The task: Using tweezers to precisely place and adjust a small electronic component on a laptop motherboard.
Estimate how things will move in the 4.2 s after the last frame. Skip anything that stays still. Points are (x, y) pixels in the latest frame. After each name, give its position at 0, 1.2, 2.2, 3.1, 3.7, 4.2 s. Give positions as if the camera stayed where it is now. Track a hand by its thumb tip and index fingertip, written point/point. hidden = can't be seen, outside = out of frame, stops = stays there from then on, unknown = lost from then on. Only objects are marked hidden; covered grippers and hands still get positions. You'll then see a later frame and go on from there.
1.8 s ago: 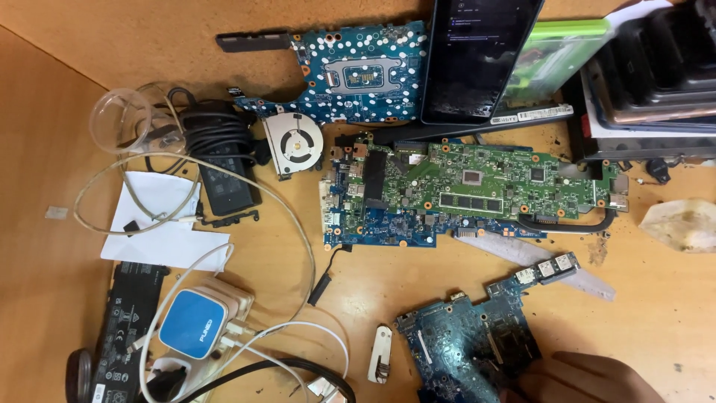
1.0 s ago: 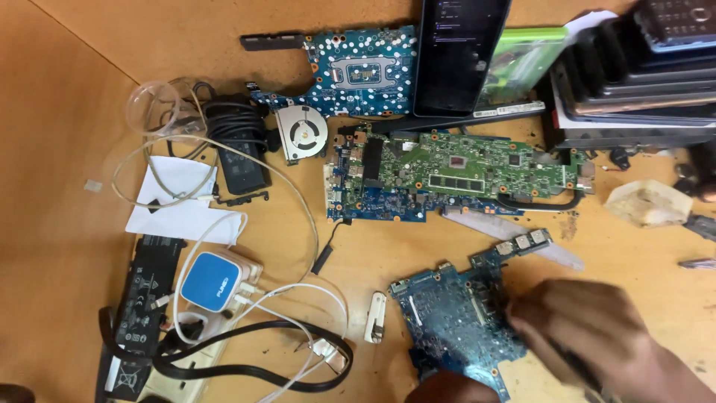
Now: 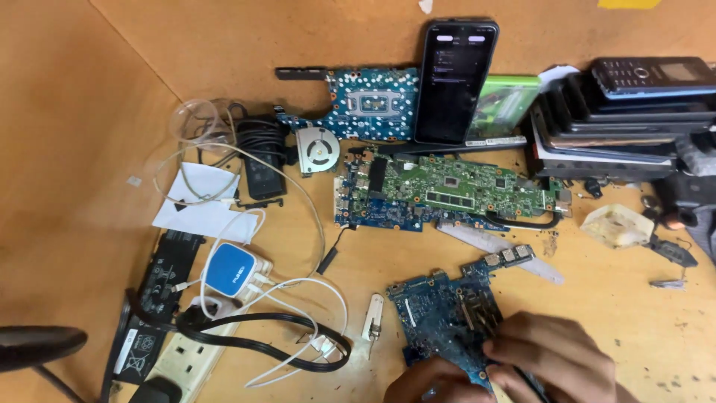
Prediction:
black metal tweezers: (517, 365) (469, 382) (463, 375) (515, 381) (535, 341) (527, 332)
right hand: (492, 375)/(491, 356) (471, 402)/(473, 385) outside/(472, 390) (474, 375)/(470, 360) (497, 363)/(502, 342) (493, 353)/(496, 347)

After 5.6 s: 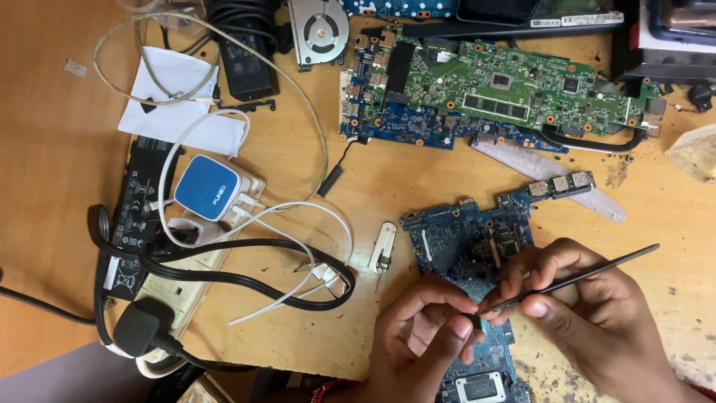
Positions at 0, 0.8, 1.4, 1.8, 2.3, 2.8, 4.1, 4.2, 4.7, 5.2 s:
left hand: (465, 320)/(472, 313) (468, 325)/(471, 321) (465, 328)/(463, 320) (467, 325)/(461, 319) (468, 323)/(461, 320) (467, 326)/(463, 319) (471, 376)/(476, 385) (471, 376)/(477, 383) (469, 373)/(472, 382) (464, 365)/(476, 362)
right hand: (526, 299)/(530, 303) (530, 306)/(534, 307) (529, 299)/(527, 297) (527, 300)/(527, 300) (527, 300)/(529, 302) (537, 293)/(539, 291) outside outside (537, 28)/outside (553, 155)/(543, 115)

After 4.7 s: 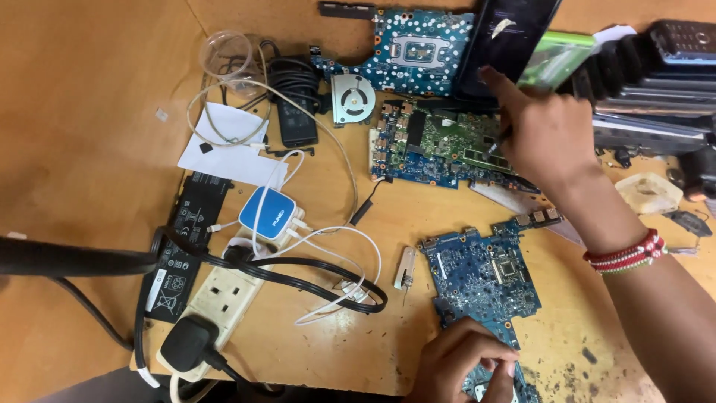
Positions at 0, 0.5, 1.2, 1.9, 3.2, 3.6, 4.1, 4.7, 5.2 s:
black metal tweezers: hidden hidden (583, 321) (584, 349) (579, 349) (624, 327) (573, 23) (524, 102) (521, 81)
small square black chip: hidden hidden (525, 334) (488, 307) (488, 309) (487, 305) hidden hidden hidden
left hand: (510, 356)/(515, 360) (507, 346)/(515, 344) (522, 333)/(531, 324) (490, 312)/(486, 299) (489, 312)/(485, 302) (494, 315)/(492, 301) (538, 393)/(540, 373) (528, 377)/(539, 368) (532, 381)/(539, 369)
right hand: (521, 110)/(488, 64) (549, 190)/(536, 165) (539, 279)/(543, 270) (533, 335)/(522, 331) (527, 334)/(515, 340) (585, 293)/(551, 268) (511, 61)/(528, 14) (488, 94)/(491, 84) (509, 77)/(507, 56)

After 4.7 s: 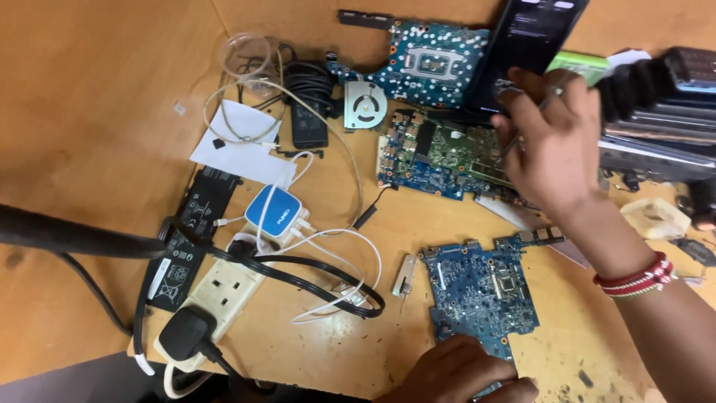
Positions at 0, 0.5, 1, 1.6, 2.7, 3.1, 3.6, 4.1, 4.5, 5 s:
black metal tweezers: (530, 121) (529, 100) (515, 110) hidden (624, 312) (616, 348) (608, 348) (616, 349) stops
small square black chip: hidden hidden hidden hidden (537, 335) (540, 325) (543, 328) (550, 331) stops
left hand: (519, 394)/(531, 386) (522, 398)/(531, 386) (521, 400)/(531, 387) outside/(526, 391) (542, 334)/(535, 315) (540, 331)/(517, 308) (542, 335)/(523, 314) (539, 337)/(532, 323) (541, 340)/(536, 328) (532, 330)/(529, 328)
right hand: (496, 111)/(499, 101) (517, 95)/(516, 74) (493, 115)/(488, 93) (543, 107)/(541, 108) (575, 288)/(559, 266) (562, 340)/(555, 308) (554, 343)/(547, 315) (561, 342)/(555, 316) stops

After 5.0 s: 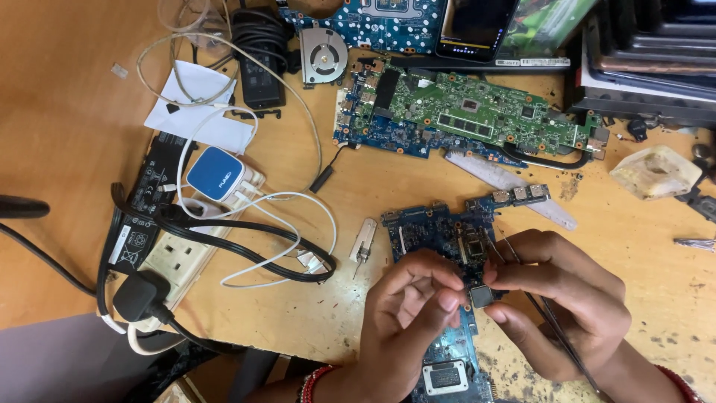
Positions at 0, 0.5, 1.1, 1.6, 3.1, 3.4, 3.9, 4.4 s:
black metal tweezers: (546, 316) (540, 311) (538, 310) (537, 309) (533, 306) (539, 308) (542, 313) (577, 312)
small square black chip: (481, 297) (476, 296) (474, 298) (474, 297) (474, 290) (470, 286) (467, 282) (464, 280)
left hand: (452, 291)/(457, 290) (453, 291)/(460, 292) (454, 289)/(460, 288) (453, 288)/(460, 282) (460, 300)/(465, 282) (460, 297)/(462, 278) (459, 292)/(460, 275) (455, 288)/(459, 270)
right hand: (490, 307)/(489, 279) (488, 310)/(486, 281) (488, 311)/(484, 282) (486, 310)/(484, 281) (485, 304)/(485, 274) (496, 291)/(498, 262) (489, 283)/(497, 267) (519, 295)/(498, 272)

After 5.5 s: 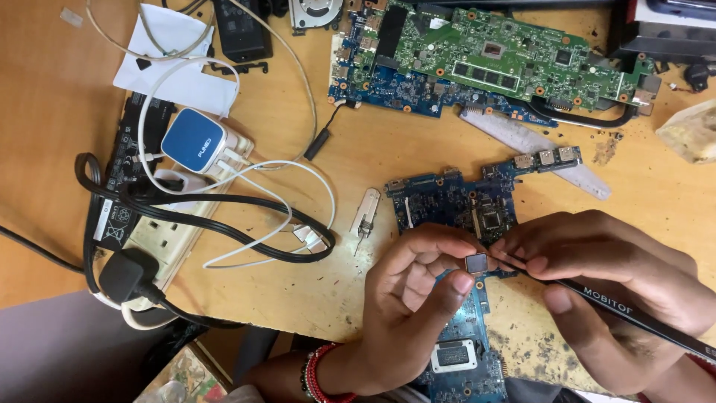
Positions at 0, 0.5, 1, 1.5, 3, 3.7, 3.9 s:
right hand: (552, 280)/(531, 269) (554, 278)/(533, 269) (538, 277)/(531, 249) (549, 278)/(554, 257) stops

